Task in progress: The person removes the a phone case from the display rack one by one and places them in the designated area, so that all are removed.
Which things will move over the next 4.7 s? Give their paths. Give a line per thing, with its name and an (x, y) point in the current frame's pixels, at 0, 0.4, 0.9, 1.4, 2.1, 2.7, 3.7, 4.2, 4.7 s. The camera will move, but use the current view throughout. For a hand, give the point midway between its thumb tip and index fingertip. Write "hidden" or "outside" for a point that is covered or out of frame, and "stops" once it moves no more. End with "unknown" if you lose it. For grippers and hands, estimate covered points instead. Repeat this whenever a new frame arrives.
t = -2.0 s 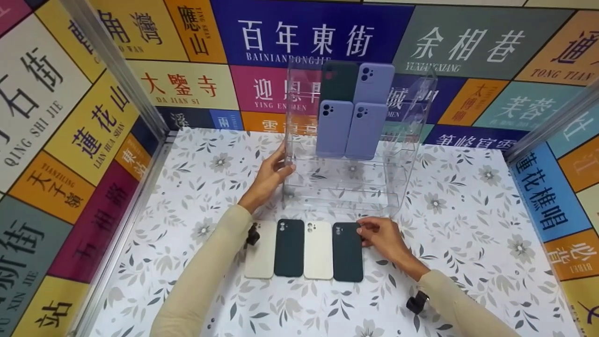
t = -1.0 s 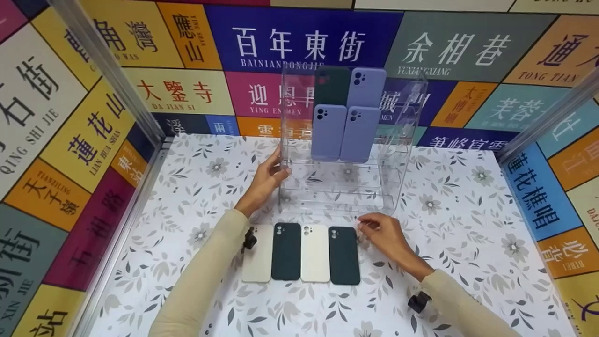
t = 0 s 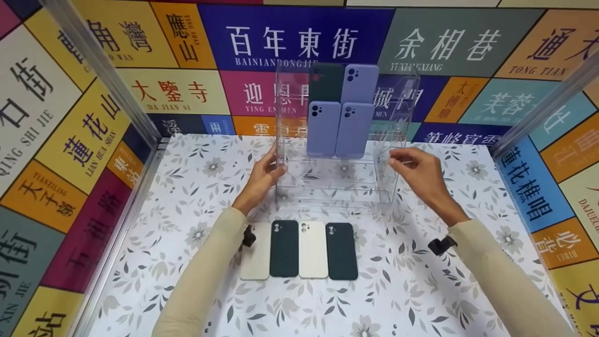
purple phone case: (355, 130) (355, 130) (355, 130) (355, 130) (356, 131) (369, 131) (381, 174) (385, 201) (387, 225)
right hand: (394, 153) (393, 134) (385, 117) (381, 108) (377, 110) (396, 113) (403, 156) (406, 181) (406, 200)

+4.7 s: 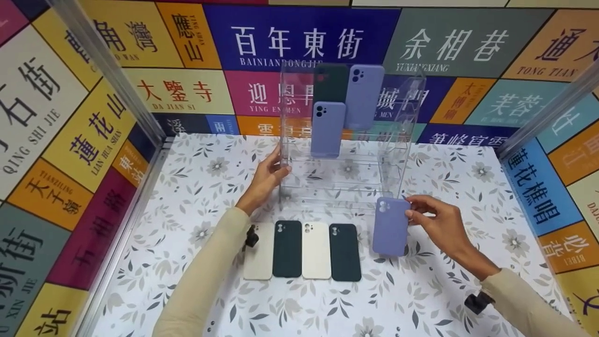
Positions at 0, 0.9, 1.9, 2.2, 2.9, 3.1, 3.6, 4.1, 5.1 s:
purple phone case: (391, 227) (378, 252) stops
right hand: (411, 202) (396, 224) (386, 225) (387, 222) (398, 191) (400, 177) (400, 155) (389, 142) (353, 114)

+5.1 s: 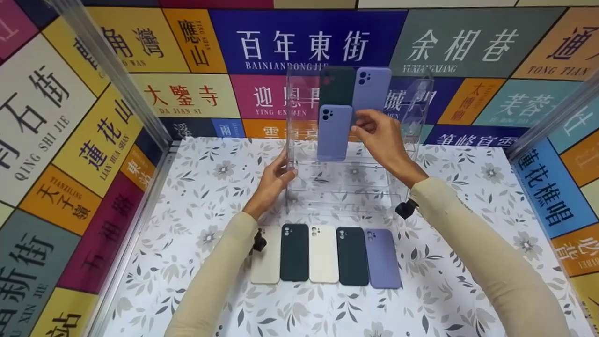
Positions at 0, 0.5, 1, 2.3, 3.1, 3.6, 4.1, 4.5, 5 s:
purple phone case: (334, 133) (334, 133) (337, 133) (390, 157) (419, 178) (432, 203) (429, 227) (425, 246) (414, 257)
right hand: (359, 117) (354, 109) (358, 114) (415, 135) (446, 156) (457, 182) (451, 204) (444, 218) (431, 226)

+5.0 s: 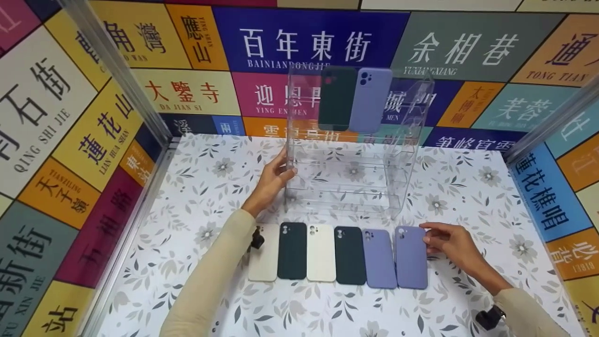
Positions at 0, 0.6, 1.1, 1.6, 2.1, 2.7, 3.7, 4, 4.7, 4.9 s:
right hand: (428, 227) (420, 231) (417, 234) (423, 222) (439, 186) (448, 157) (434, 128) (424, 119) (404, 98) (402, 90)

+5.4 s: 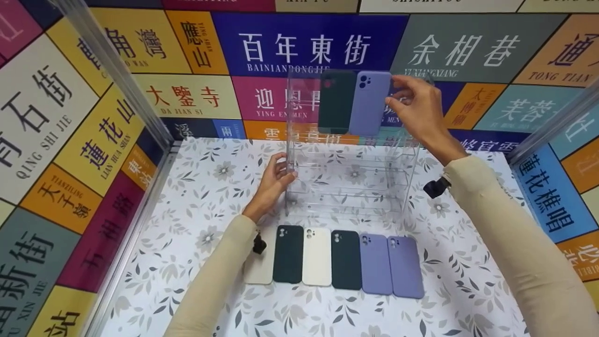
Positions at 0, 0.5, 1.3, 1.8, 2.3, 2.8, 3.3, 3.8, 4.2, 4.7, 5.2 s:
purple phone case: (370, 103) (370, 104) (386, 106) (383, 135) (386, 157) (401, 175) (412, 195) (425, 211) (437, 220) (442, 240) (437, 260)
right hand: (394, 84) (392, 81) (414, 88) (410, 117) (413, 138) (429, 157) (437, 176) (452, 192) (462, 201) (465, 216) (454, 231)

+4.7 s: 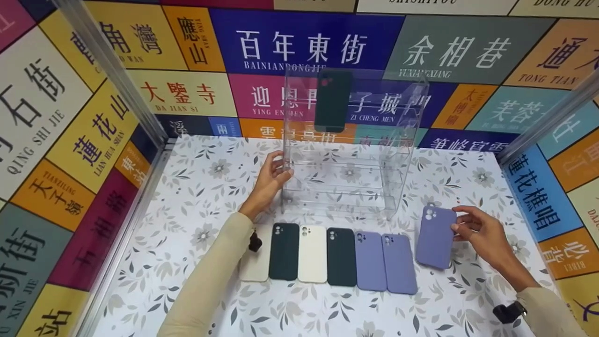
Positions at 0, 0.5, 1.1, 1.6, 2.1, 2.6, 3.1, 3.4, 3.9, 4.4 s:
purple phone case: (435, 237) (430, 256) (428, 261) stops
right hand: (457, 214) (446, 229) (441, 233) (439, 235) (446, 221) (448, 182) (442, 153) (431, 137) (409, 122) (396, 108)

